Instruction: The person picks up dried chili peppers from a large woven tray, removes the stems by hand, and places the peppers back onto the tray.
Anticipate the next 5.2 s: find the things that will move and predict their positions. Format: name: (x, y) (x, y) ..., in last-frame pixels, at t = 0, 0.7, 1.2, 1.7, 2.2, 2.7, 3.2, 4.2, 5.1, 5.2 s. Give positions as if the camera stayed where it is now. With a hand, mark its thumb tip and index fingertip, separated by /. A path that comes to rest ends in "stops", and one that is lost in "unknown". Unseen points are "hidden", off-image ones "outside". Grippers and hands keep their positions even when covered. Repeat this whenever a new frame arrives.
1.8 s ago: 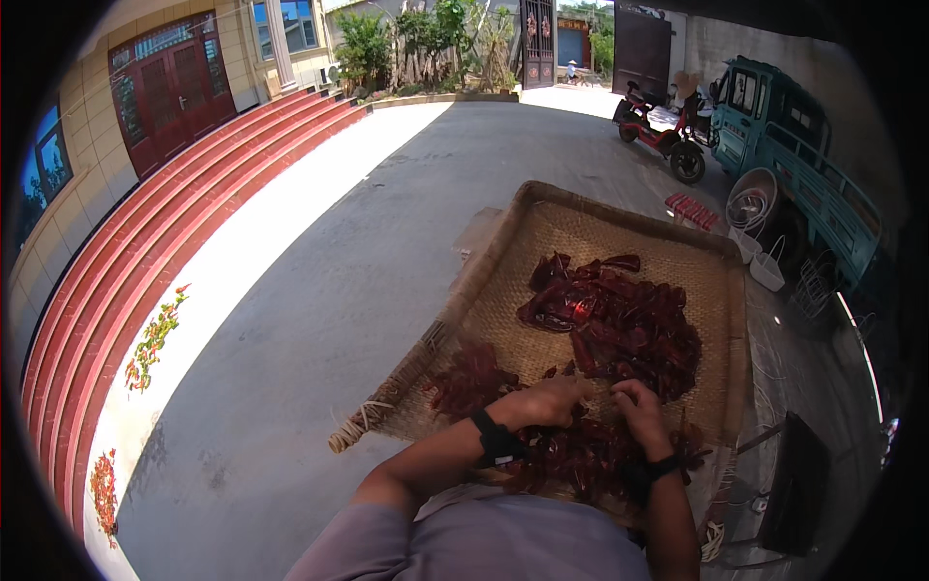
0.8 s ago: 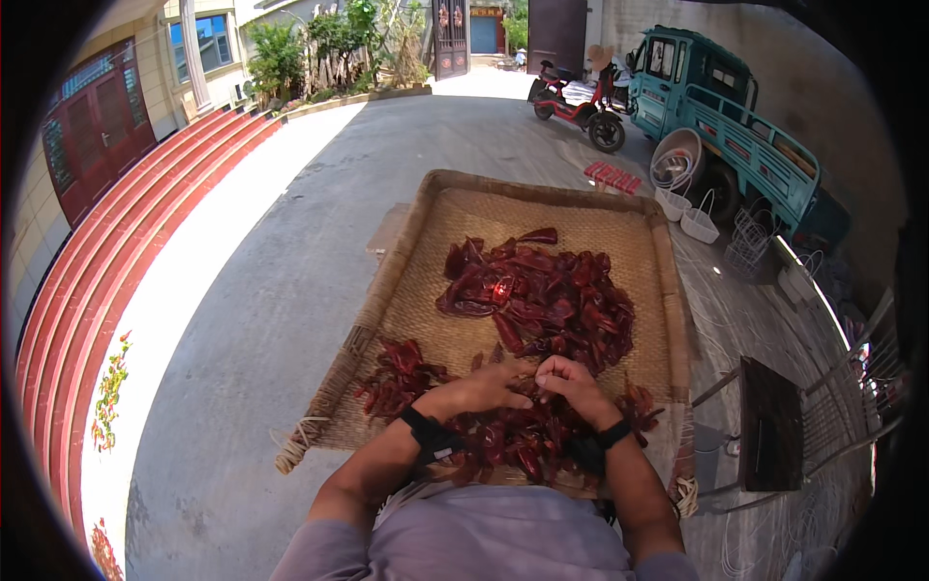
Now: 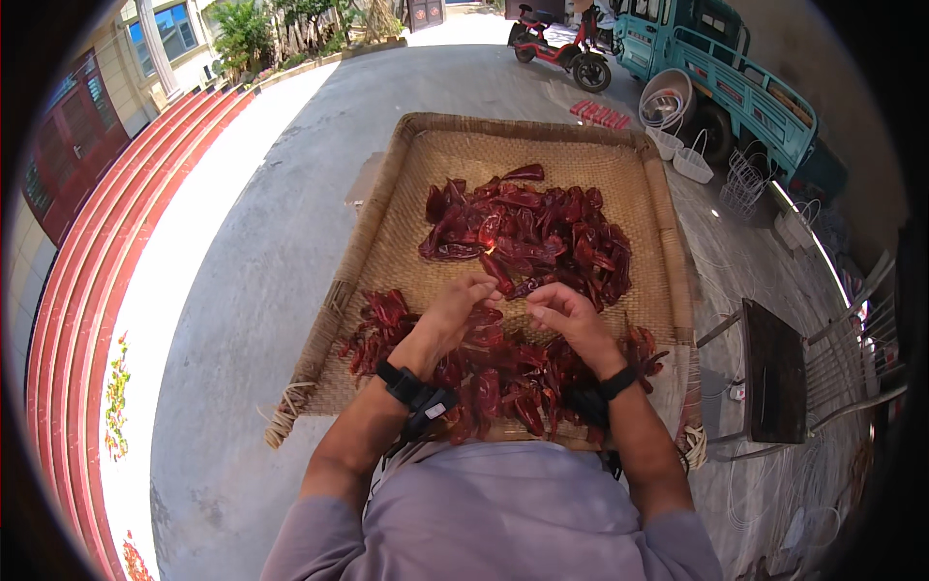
short dried red chili pepper: hidden hidden (492, 331) (492, 331) (492, 331) (492, 331) (491, 330) (492, 334) (473, 270) (473, 271)
left hand: (490, 285)/(495, 282) (492, 339)/(499, 316) (486, 269)/(479, 251) (471, 323)/(485, 298) (479, 282)/(477, 262) (479, 261)/(473, 240) (483, 345)/(506, 318) (498, 351)/(502, 336) (478, 284)/(474, 263) (484, 317)/(485, 297)
right hand: (543, 305)/(536, 296) (539, 309)/(533, 306) (538, 313)/(531, 309) (536, 316)/(529, 312) (534, 318)/(529, 314) stops

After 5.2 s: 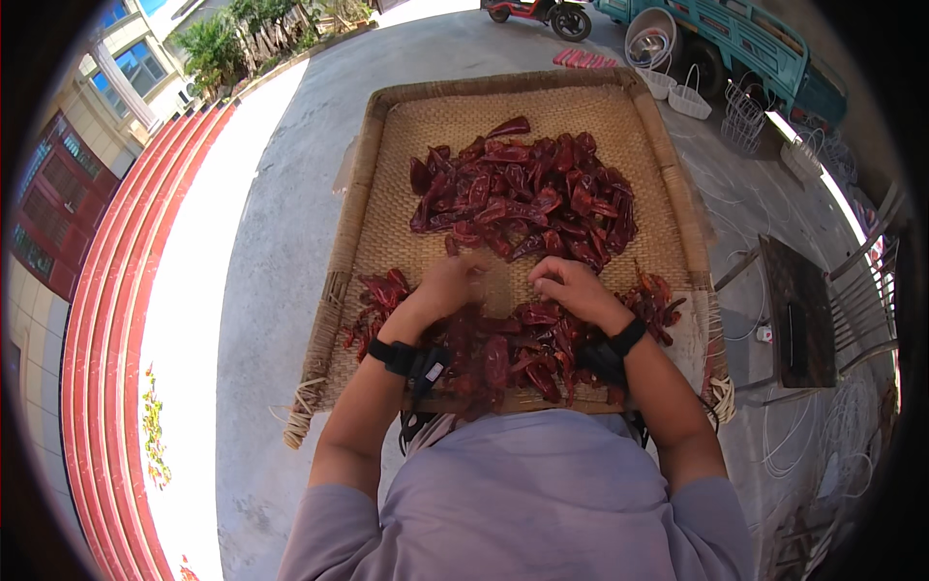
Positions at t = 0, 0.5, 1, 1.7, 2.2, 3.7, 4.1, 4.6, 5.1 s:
large dried red chili pepper: hidden hidden hidden hidden hidden (491, 299) (504, 286) (500, 277) (506, 278)
left hand: (485, 284)/(484, 263) (463, 313)/(469, 303) (447, 229)/(436, 221) (421, 282)/(409, 265) (457, 305)/(457, 291) (495, 311)/(491, 297) (491, 260)/(486, 253) (474, 249)/(468, 249) (479, 254)/(470, 254)
right hand: (539, 282)/(534, 280) (538, 283)/(533, 280) (537, 284)/(533, 279) (537, 284)/(533, 279) (538, 283)/(533, 280) (551, 251)/(543, 243) (526, 282)/(517, 272) (524, 289)/(517, 278) (526, 292)/(520, 280)

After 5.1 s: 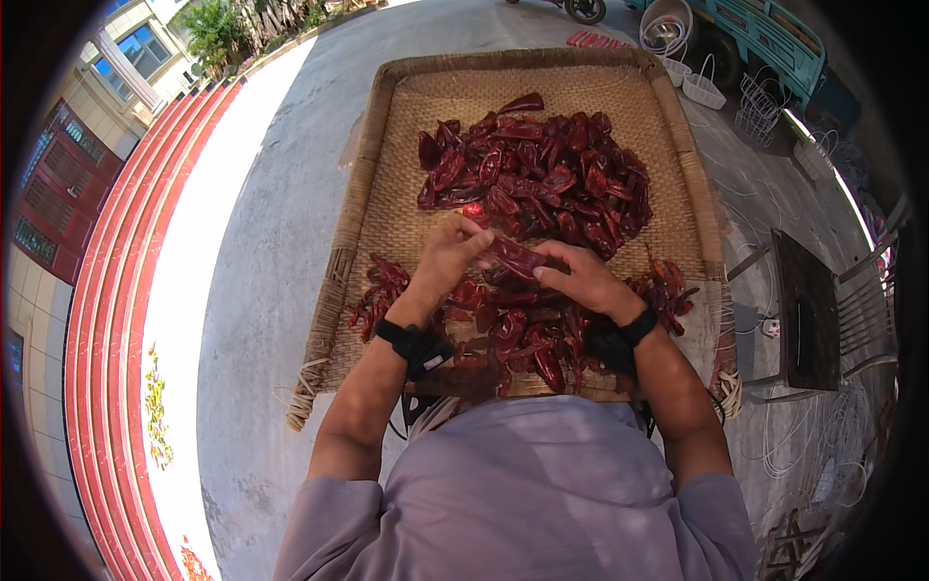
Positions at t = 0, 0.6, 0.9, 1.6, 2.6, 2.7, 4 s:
large dried red chili pepper: (517, 259) (516, 259) (513, 256) (514, 258) (506, 239) stops
left hand: (490, 232)/(481, 233) (496, 238)/(489, 240) (500, 250)/(482, 237) (500, 252)/(497, 245) (482, 249)/(482, 236) (483, 250)/(484, 237) (489, 252)/(494, 246)

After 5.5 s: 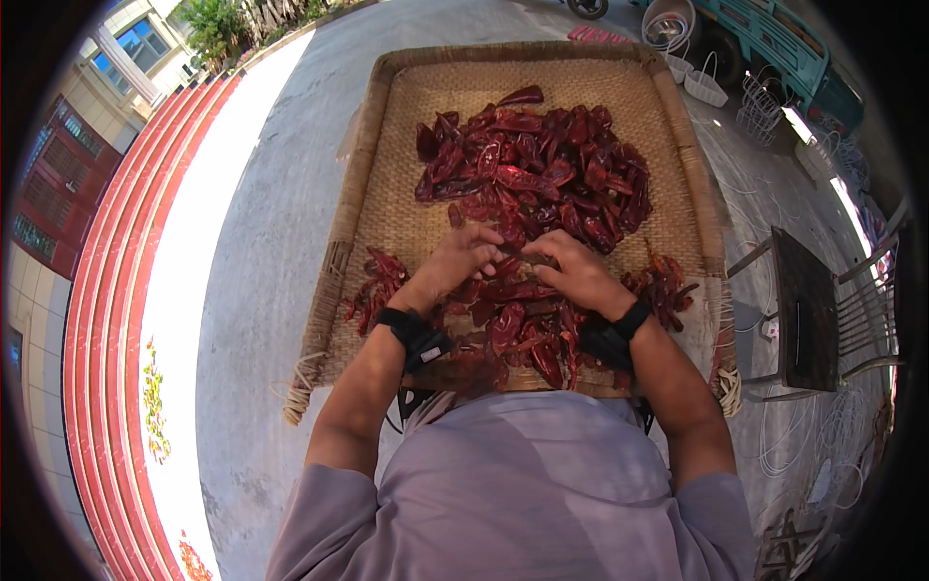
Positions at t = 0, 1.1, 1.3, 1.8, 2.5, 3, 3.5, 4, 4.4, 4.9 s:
left hand: (492, 250)/(498, 242) (492, 246)/(498, 241) (490, 241)/(496, 238) (490, 241)/(495, 239) (488, 254)/(493, 250) (490, 261)/(495, 254) (494, 257)/(498, 251) (493, 246)/(497, 239) (500, 237)/(499, 220) (456, 192)/(448, 170)
right hand: (540, 271)/(530, 251) (537, 274)/(529, 248) (536, 275)/(526, 263) (537, 279)/(527, 270) (538, 277)/(528, 267) (538, 276)/(528, 267) (546, 256)/(536, 242) (554, 256)/(545, 232) (552, 255)/(545, 247) (551, 252)/(544, 245)

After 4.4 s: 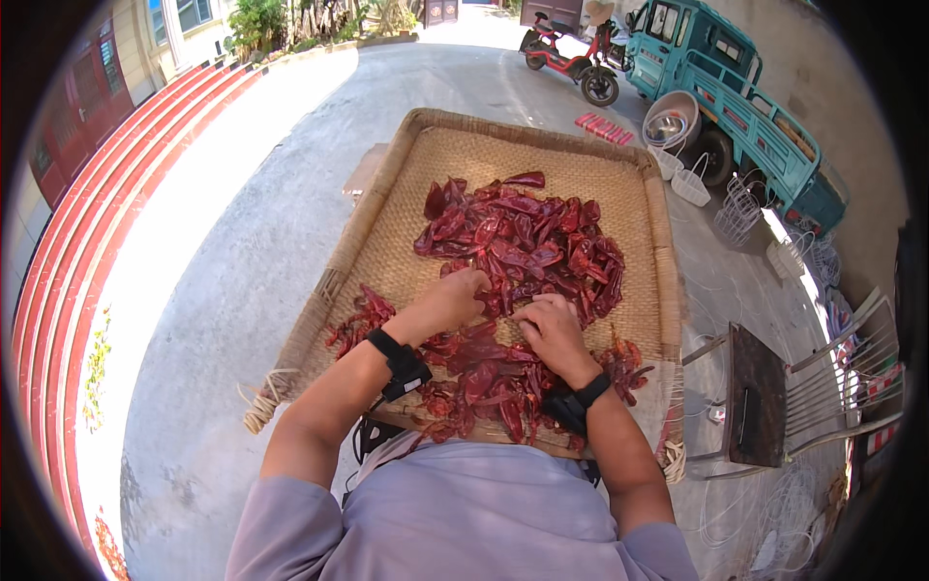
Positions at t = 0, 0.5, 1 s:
left hand: (482, 301)/(484, 285) (453, 251)/(450, 230) (420, 325)/(432, 316)

